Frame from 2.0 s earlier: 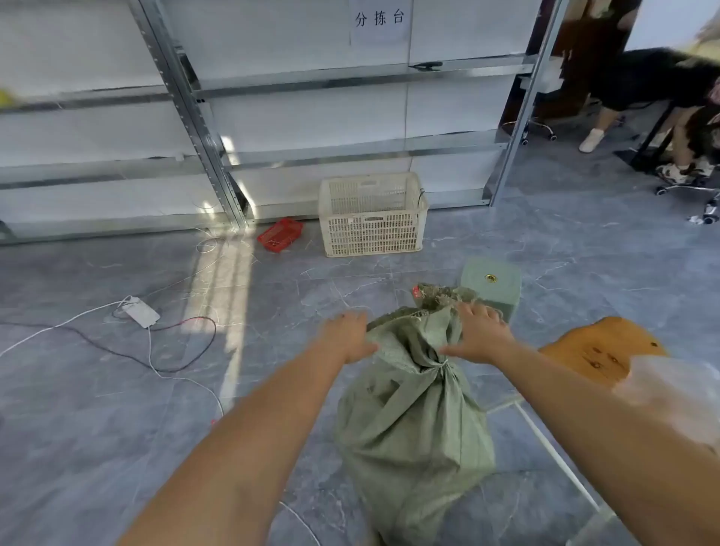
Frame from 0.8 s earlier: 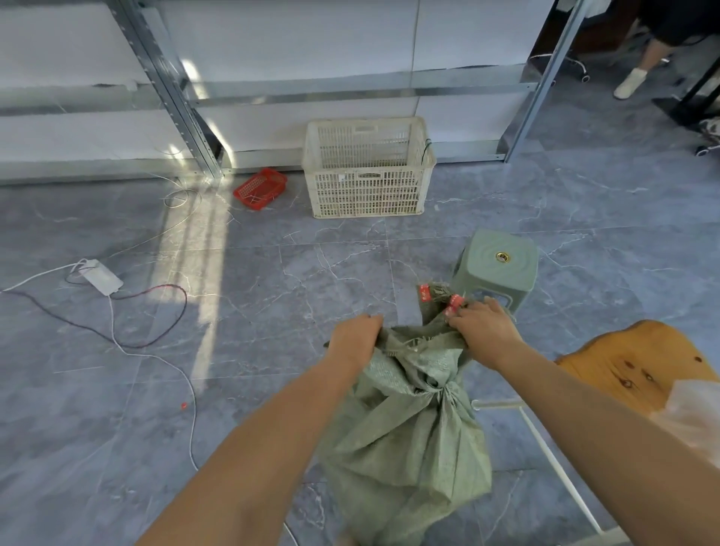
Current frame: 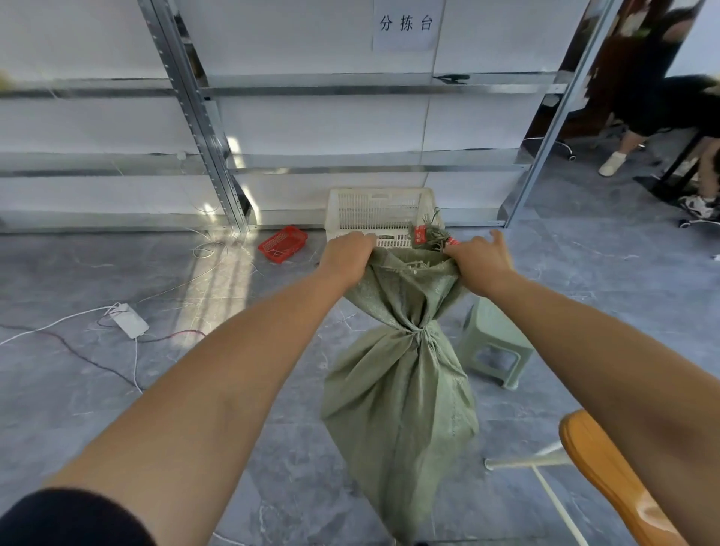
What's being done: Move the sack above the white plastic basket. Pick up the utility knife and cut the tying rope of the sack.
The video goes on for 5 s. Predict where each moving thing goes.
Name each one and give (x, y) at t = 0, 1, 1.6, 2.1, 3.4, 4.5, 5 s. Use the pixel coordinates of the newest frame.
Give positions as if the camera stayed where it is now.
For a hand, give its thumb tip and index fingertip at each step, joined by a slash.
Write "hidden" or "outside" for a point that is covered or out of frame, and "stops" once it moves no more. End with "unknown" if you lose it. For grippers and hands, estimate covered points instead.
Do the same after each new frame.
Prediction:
green woven sack: (403, 388) (398, 204) (403, 186) (404, 187) (400, 271) stops
thin white sack tie: (416, 331) (404, 200) (407, 202) (416, 203) (435, 195) stops
red label: (450, 241) (421, 147) (416, 161) (421, 163) (451, 156) stops
left hand: (354, 249)/(364, 250) (366, 131)/(370, 133) (376, 143)/(377, 145) (382, 152)/(382, 151) (477, 97)/(468, 92) (467, 75)/(458, 71) (449, 75)/(441, 74)
right hand: (468, 259)/(452, 260) (431, 138)/(421, 140) (425, 147)/(416, 148) (427, 149)/(423, 148) (494, 100)/(498, 79) (478, 72)/(477, 61) (456, 74)/(452, 69)

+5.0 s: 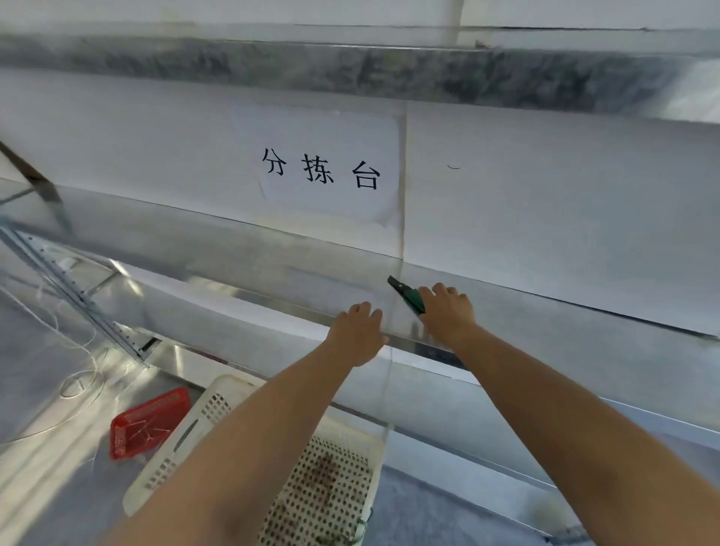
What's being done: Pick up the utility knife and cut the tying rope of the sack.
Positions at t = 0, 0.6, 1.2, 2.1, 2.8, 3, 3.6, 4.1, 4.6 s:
green utility knife: (412, 297) (404, 296) (362, 399) outside outside outside outside outside outside
left hand: (383, 329)/(374, 308) (378, 323)/(369, 299) (278, 446)/(278, 403) outside outside outside outside outside outside
right hand: (424, 312)/(422, 289) (412, 307)/(414, 292) (346, 421)/(374, 393) outside outside outside outside outside outside

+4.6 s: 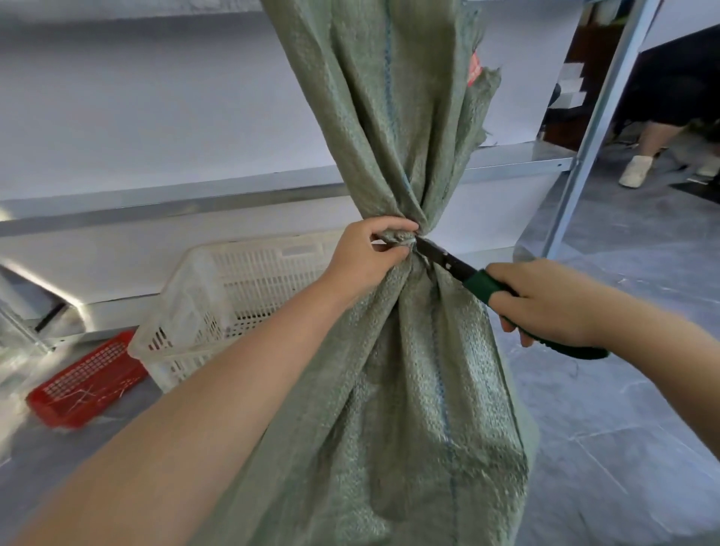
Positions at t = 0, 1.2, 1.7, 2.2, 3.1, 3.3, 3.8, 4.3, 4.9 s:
green woven sack: (399, 360) (407, 380) (405, 385) (404, 382) (408, 400) (408, 401) (408, 402) (410, 402) (419, 398)
green utility knife: (495, 292) (500, 298) (501, 299) (499, 307) (480, 334) (486, 331) (481, 333) (473, 335) (514, 322)
thin white sack tie: (403, 240) (413, 259) (412, 260) (414, 264) (427, 272) (428, 272) (430, 272) (438, 265) (426, 275)
left hand: (408, 248)/(419, 226) (420, 277)/(416, 237) (420, 277)/(415, 238) (422, 282)/(419, 242) (429, 299)/(420, 260) (434, 294)/(423, 254) (436, 296)/(424, 261) (438, 290)/(429, 268) (443, 285)/(434, 260)
right hand: (484, 290)/(496, 308) (493, 301)/(510, 324) (492, 300)/(515, 326) (491, 306)/(503, 327) (469, 343)/(491, 349) (474, 335)/(490, 340) (472, 336)/(489, 357) (463, 336)/(471, 358) (493, 308)/(490, 331)

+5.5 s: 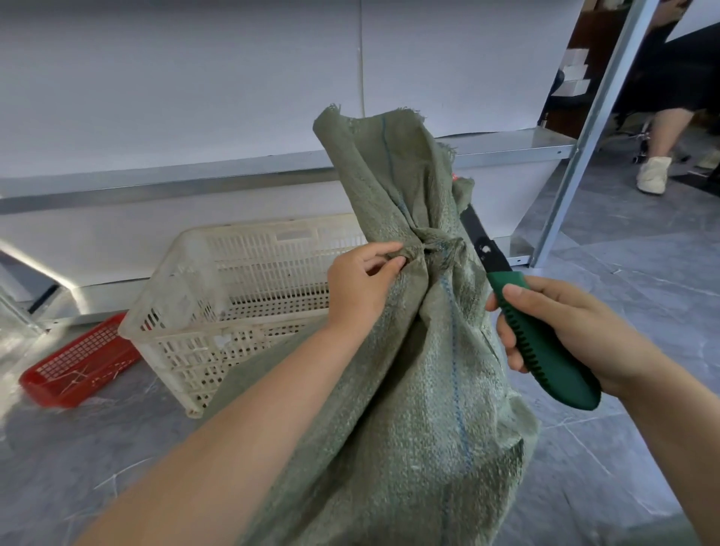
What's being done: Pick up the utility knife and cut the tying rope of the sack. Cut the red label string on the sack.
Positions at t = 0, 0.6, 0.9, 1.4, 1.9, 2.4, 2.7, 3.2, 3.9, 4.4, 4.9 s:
green woven sack: (405, 377) (386, 388) (378, 396) (365, 397) (400, 389) (400, 389) (400, 389) (400, 389) (400, 389) (395, 349) (394, 372)
green utility knife: (518, 304) (405, 237) (392, 239) (381, 248) (250, 290) (109, 369) (71, 350) (104, 358) (308, 211) (427, 199) (408, 132)
thin white sack tie: (398, 254) (360, 268) (362, 276) (293, 275) (220, 295) (58, 378) (22, 335) hidden hidden hidden hidden
left hand: (400, 255)/(400, 240) (378, 269)/(361, 256) (361, 269)/(347, 259) (284, 264)/(277, 260) (222, 297)/(211, 290) (62, 377)/(56, 372) (49, 346)/(28, 334) (75, 376)/(61, 364) (289, 217)/(290, 221) (367, 220)/(350, 204) (369, 308)/(370, 304)
right hand: (501, 296)/(486, 316) (361, 259)/(408, 238) (389, 265)/(401, 238) (370, 262)/(386, 238) (233, 309)/(246, 297) (92, 383)/(100, 378) (58, 363)/(63, 359) (97, 370)/(95, 367) (284, 217)/(292, 218) (406, 208)/(417, 208) (382, 147)/(389, 137)

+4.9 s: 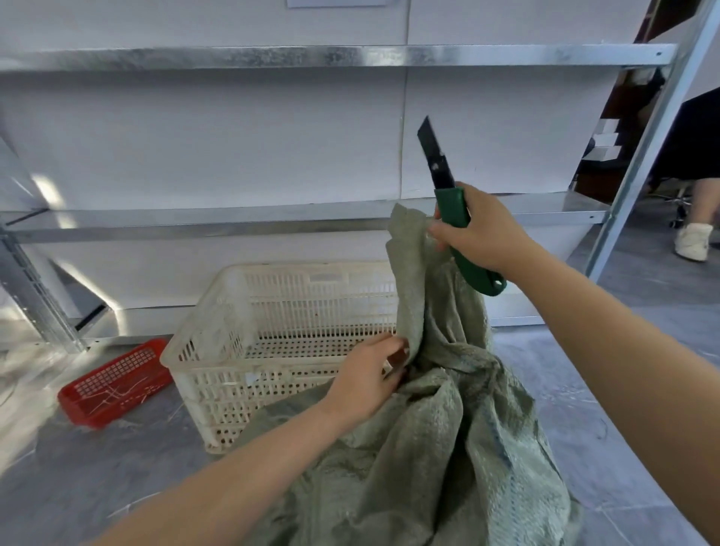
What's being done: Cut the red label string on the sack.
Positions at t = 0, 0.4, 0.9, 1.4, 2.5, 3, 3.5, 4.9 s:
green woven sack: (428, 433) (428, 446) (413, 453) (418, 463) (401, 481) (369, 514) (395, 499) (416, 500)
green utility knife: (453, 209) (436, 206) (437, 240) (501, 310) (482, 301) (444, 405) (526, 372) (527, 326)
red label: hidden hidden hidden hidden hidden (394, 356) (394, 356) (478, 332)
left hand: (403, 364)/(405, 360) (414, 370)/(428, 367) (394, 263)/(393, 269) (429, 310)/(434, 299) (351, 340)/(365, 330) (412, 338)/(403, 304) (432, 367)/(421, 332) (476, 348)/(470, 346)
right hand: (428, 220)/(435, 212) (398, 202)/(416, 218) (424, 266)/(440, 259) (473, 320)/(489, 328) (471, 320)/(480, 309) (402, 409)/(420, 418) (494, 375)/(516, 385) (497, 337)/(506, 319)

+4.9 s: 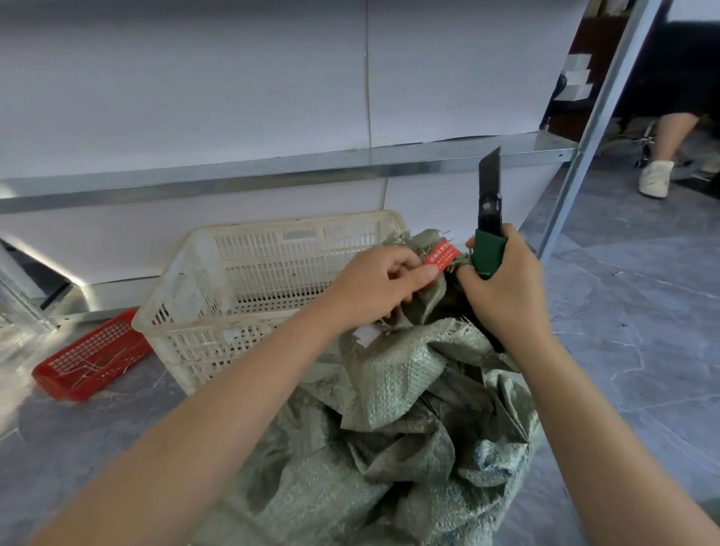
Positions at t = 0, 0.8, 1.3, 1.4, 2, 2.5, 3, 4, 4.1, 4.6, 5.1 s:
green woven sack: (388, 417) (411, 410) (419, 401) (419, 400) (419, 403) (415, 405) (411, 405) (411, 410) (416, 408) (419, 412) (407, 407)
green utility knife: (488, 248) (511, 237) (568, 306) (558, 298) (542, 286) (532, 292) (524, 310) (522, 301) (515, 301) (536, 285) (583, 343)
red label: (441, 257) (456, 249) (462, 249) (463, 250) (456, 255) (456, 248) (466, 247) (455, 249) (451, 255) (441, 256) (408, 247)
left hand: (439, 273)/(434, 272) (465, 265)/(463, 258) (472, 273)/(463, 225) (472, 274)/(462, 225) (476, 280)/(469, 232) (461, 263)/(460, 263) (472, 254)/(458, 259) (461, 281)/(462, 249) (465, 283)/(463, 259) (452, 271)/(448, 259) (414, 260)/(417, 241)
right hand: (461, 262)/(469, 243) (484, 250)/(506, 225) (539, 305)/(556, 308) (531, 295)/(540, 298) (515, 287)/(514, 278) (503, 296)/(510, 294) (499, 307)/(510, 319) (496, 298)/(500, 290) (489, 296)/(493, 287) (503, 271)/(513, 302) (545, 350)/(570, 368)

